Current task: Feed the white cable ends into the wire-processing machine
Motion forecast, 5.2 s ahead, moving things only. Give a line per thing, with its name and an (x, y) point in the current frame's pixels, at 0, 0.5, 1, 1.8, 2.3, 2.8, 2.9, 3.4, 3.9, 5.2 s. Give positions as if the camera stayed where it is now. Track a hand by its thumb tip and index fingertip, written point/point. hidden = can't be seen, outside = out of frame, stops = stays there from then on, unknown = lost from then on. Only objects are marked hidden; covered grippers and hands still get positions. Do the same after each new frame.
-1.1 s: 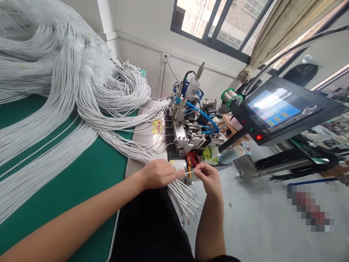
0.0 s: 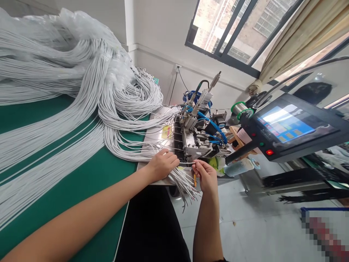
white cable: (185, 163) (182, 160) (181, 161) (178, 151) (178, 151) (178, 151) (178, 151) (178, 151) (178, 151) hidden
white cable: hidden hidden hidden (189, 180) (194, 184) (191, 175) (191, 174) (190, 174) (189, 168) (183, 160)
left hand: (175, 162)/(174, 165) (170, 162)/(176, 160) (168, 164)/(175, 161) (177, 166)/(181, 167) (177, 169)/(182, 169) (177, 170)/(174, 171) (176, 171)/(174, 172) (180, 173)/(180, 171) (173, 165)/(173, 169) (171, 162)/(178, 159)
right hand: (196, 162)/(193, 161) (190, 160)/(191, 165) (190, 160)/(191, 166) (202, 179)/(198, 180) (200, 191)/(201, 194) (206, 183)/(207, 182) (206, 182)/(206, 180) (207, 170)/(204, 170) (204, 168)/(199, 167) (190, 159)/(191, 164)

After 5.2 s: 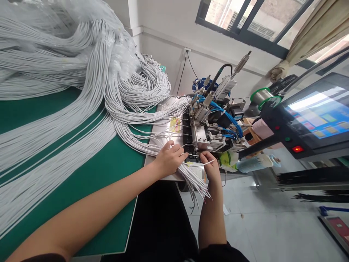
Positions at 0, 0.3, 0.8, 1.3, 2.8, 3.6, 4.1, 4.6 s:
white cable: hidden hidden (201, 170) (204, 177) (201, 165) stops
left hand: (180, 157)/(187, 154) (178, 157)/(186, 155) (176, 159)/(183, 155) (182, 158)/(191, 154) (183, 161)/(183, 164) (182, 163)/(182, 164) (181, 163)/(182, 164) (183, 163)/(185, 162)
right hand: (200, 155)/(201, 160) (200, 155)/(202, 161) (205, 163)/(205, 164) (222, 190)/(218, 183) (221, 167)/(216, 164) (219, 167)/(214, 165) stops

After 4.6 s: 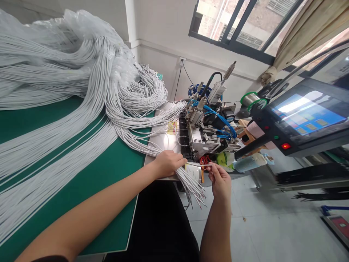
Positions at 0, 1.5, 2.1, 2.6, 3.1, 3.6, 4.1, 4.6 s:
white cable: (197, 164) (197, 164) (195, 162) (194, 162) (192, 157) (190, 156) (186, 150) hidden
left hand: (180, 164)/(183, 163) (180, 163)/(183, 162) (181, 161)/(181, 162) (182, 159)/(181, 162) (180, 161)/(187, 157) (176, 161)/(183, 156) (176, 160)/(184, 155) (186, 168)/(195, 169)
right hand: (213, 165)/(210, 163) (210, 164)/(205, 162) (208, 163)/(203, 161) (207, 162)/(201, 160) (200, 159)/(200, 159) (197, 155)/(198, 161) (205, 162)/(202, 168) (217, 184)/(214, 189)

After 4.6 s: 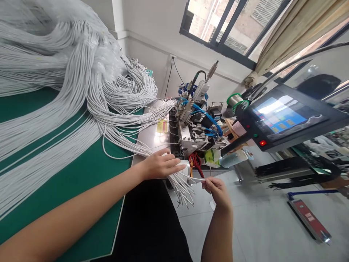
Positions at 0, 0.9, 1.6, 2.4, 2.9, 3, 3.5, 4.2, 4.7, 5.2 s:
bundle of white cables: (136, 148) (135, 150) (132, 149) (133, 150) (133, 150) stops
white cable: (194, 178) (189, 166) (183, 154) (177, 154) (173, 145) (173, 145) (173, 145) hidden hidden hidden
white cable: hidden hidden hidden hidden hidden (184, 169) (184, 164) (179, 156) stops
left hand: (175, 166)/(184, 166) (175, 167)/(178, 167) (166, 162)/(176, 154) (165, 162)/(168, 156) (165, 160)/(167, 154) (165, 158)/(168, 151) (172, 161)/(177, 160) (167, 155)/(168, 157) (166, 160)/(173, 153) (165, 162)/(173, 153)
right hand: (204, 180)/(201, 184) (201, 157)/(198, 158) (191, 153)/(189, 153) (186, 153)/(187, 158) (196, 162)/(193, 165) (196, 166)/(192, 167) (193, 164)/(192, 166) (190, 154)/(187, 154) (186, 155)/(187, 157) (186, 153)/(188, 159)

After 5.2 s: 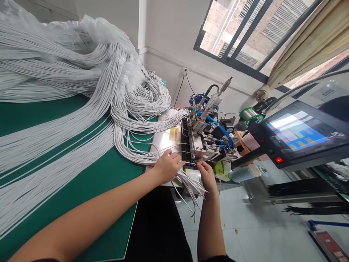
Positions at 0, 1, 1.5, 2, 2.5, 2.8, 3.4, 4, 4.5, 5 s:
white cable: hidden hidden hidden hidden hidden (194, 194) (195, 173) (191, 166) (190, 163) (189, 163)
left hand: (176, 170)/(184, 162) (176, 170)/(183, 163) (180, 165)/(184, 160) (184, 172)/(183, 170) (186, 178)/(184, 174) (187, 181)/(185, 176) (182, 175)/(184, 174) (178, 167)/(182, 166) (177, 169)/(184, 163) (176, 170)/(182, 165)
right hand: (197, 163)/(199, 169) (198, 164)/(198, 170) (208, 177)/(207, 183) (190, 212)/(193, 218) unknown

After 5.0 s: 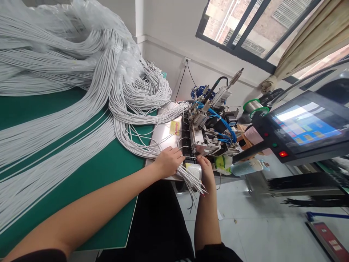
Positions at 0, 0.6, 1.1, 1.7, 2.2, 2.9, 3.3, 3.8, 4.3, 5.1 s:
white cable: (190, 157) (187, 147) hidden hidden hidden hidden hidden hidden hidden hidden
white cable: hidden hidden (195, 165) (194, 162) (194, 163) (191, 158) (189, 158) hidden hidden hidden
left hand: (176, 164)/(182, 159) (177, 163)/(183, 156) (179, 163)/(188, 162) (184, 160)/(182, 160) (180, 160)/(181, 164) (175, 161)/(182, 158) (174, 162)/(181, 158) (173, 164)/(184, 157) (174, 163)/(187, 160) (182, 162)/(185, 161)
right hand: (197, 158)/(199, 162) (206, 179)/(204, 180) (205, 163)/(204, 165) (207, 162)/(205, 165) (208, 159)/(207, 164) (198, 157)/(199, 163) (199, 158)/(199, 164) (216, 177)/(213, 177) (274, 135)/(287, 132) (211, 164)/(209, 145)

